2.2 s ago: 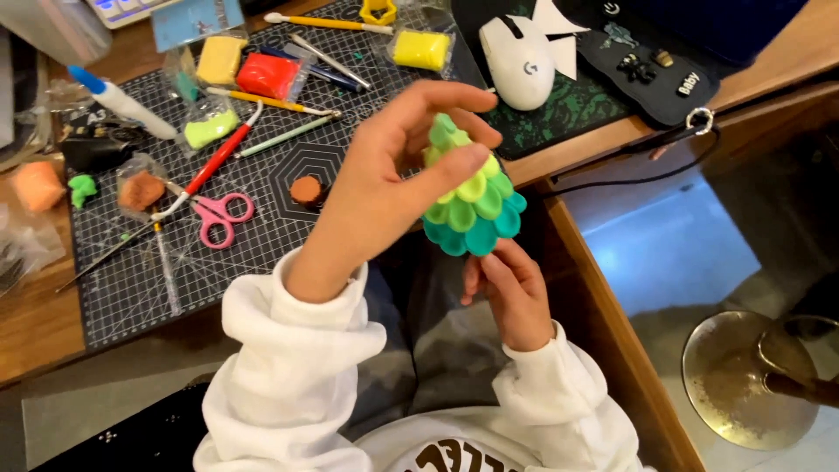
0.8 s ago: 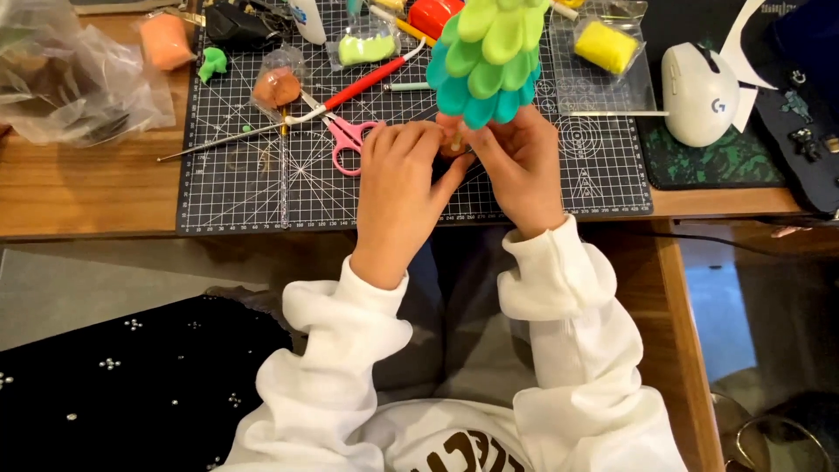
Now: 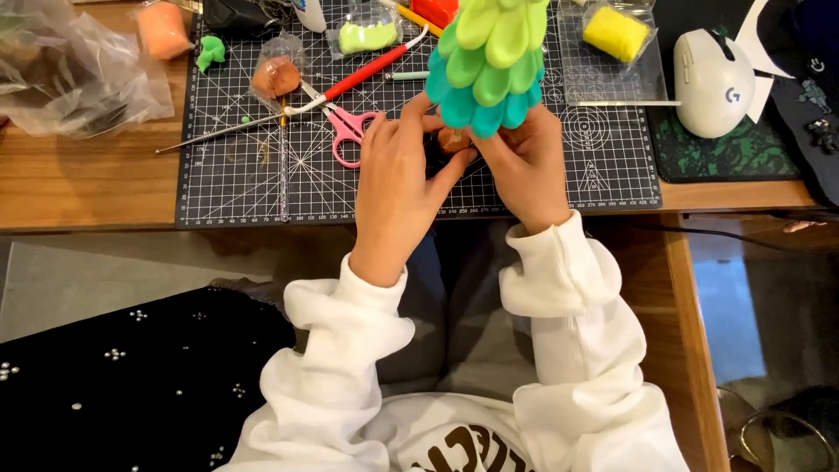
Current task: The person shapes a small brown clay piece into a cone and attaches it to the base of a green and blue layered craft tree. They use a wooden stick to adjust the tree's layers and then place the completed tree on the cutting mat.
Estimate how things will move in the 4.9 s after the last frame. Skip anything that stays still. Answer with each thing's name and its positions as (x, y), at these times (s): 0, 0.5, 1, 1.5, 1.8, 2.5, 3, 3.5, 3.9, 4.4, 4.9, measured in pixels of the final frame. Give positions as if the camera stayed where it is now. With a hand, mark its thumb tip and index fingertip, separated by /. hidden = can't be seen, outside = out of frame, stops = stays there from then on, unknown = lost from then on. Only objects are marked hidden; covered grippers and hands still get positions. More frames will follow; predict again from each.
green and teal layered clay tree on a stick: (489, 62) (485, 62) (482, 59) (489, 54) (488, 57) (486, 61) (485, 64) (482, 66) (481, 67) (515, 56) (450, 85)
small brown clay base: (452, 139) (451, 140) (451, 140) (451, 140) (451, 140) (452, 141) (452, 142) (451, 142) (452, 144) (438, 159) (437, 152)
left hand: (471, 150)/(438, 101) (470, 153)/(437, 102) (470, 155)/(436, 103) (471, 154)/(440, 99) (470, 155)/(440, 100) (469, 155)/(441, 103) (471, 155)/(442, 109) (476, 161)/(442, 110) (478, 161)/(441, 120) (453, 175)/(438, 151) (461, 171)/(429, 147)
right hand: (464, 116)/(457, 112) (463, 119)/(460, 111) (465, 117)/(461, 111) (466, 117)/(462, 111) (465, 117)/(461, 105) (465, 119)/(459, 112) (463, 120)/(460, 123) (462, 122)/(462, 121) (464, 124)/(461, 123) (487, 117)/(474, 101) (454, 138)/(447, 111)

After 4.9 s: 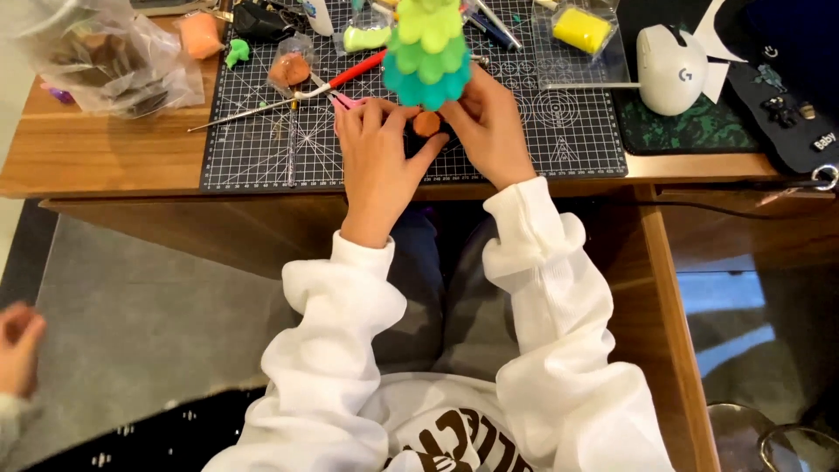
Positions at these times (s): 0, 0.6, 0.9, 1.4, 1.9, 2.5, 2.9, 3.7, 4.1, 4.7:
green and teal layered clay tree on a stick: (427, 50) (429, 89) (446, 86) (443, 72) (445, 71) (446, 61) (436, 52) (454, 36) (448, 53) (428, 20)
small brown clay base: (426, 123) (431, 135) (433, 138) (434, 140) (433, 143) (434, 144) (422, 134) hidden hidden (418, 124)
left hand: (444, 133)/(417, 115) (454, 144)/(413, 134) (457, 152)/(418, 137) (456, 157)/(418, 141) (456, 158)/(419, 142) (455, 157)/(419, 146) (438, 157)/(417, 131) (428, 151)/(417, 113) (436, 129)/(432, 119) (425, 118)/(421, 108)
right hand: (433, 94)/(427, 74) (432, 112)/(427, 90) (438, 118)/(432, 104) (441, 122)/(433, 103) (440, 123)/(435, 110) (440, 122)/(435, 115) (441, 117)/(433, 109) (446, 100)/(440, 84) (438, 113)/(439, 87) (653, 74)/(690, 41)

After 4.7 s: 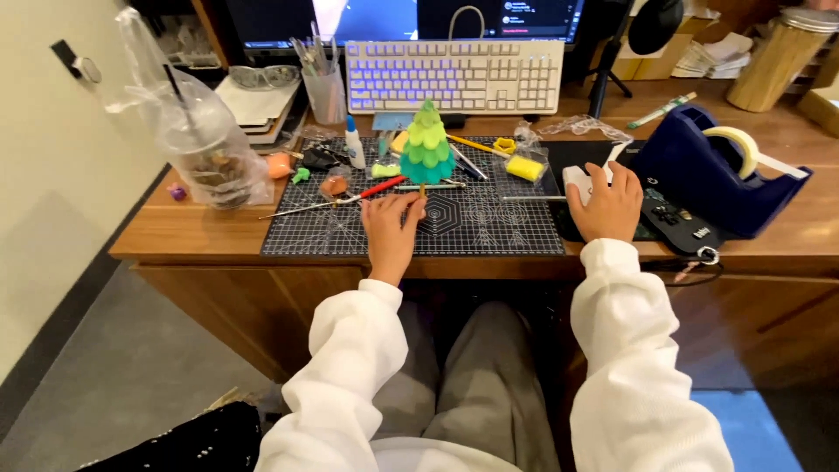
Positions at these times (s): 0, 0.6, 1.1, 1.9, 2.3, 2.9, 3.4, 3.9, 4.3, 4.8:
green and teal layered clay tree on a stick: (426, 148) (415, 152) (406, 148) (411, 149) (411, 150) (407, 148) (413, 146) (421, 152) (425, 170) (423, 176)
left hand: (423, 201)/(421, 198) (419, 200)/(417, 198) (416, 198)/(415, 194) (416, 199)/(415, 194) (417, 198)/(415, 194) (414, 201)/(411, 199) (413, 196)/(413, 194) (402, 172)/(407, 175) (408, 178)/(412, 176) (403, 189)/(410, 187)
right hand: (573, 186)/(591, 167) (569, 181)/(577, 167) (571, 179)/(578, 167) (570, 179)/(578, 166) (570, 179)/(578, 165) (571, 185)/(578, 170) (492, 175)/(481, 180) (451, 178)/(443, 169) (542, 183)/(548, 158) (570, 182)/(576, 165)

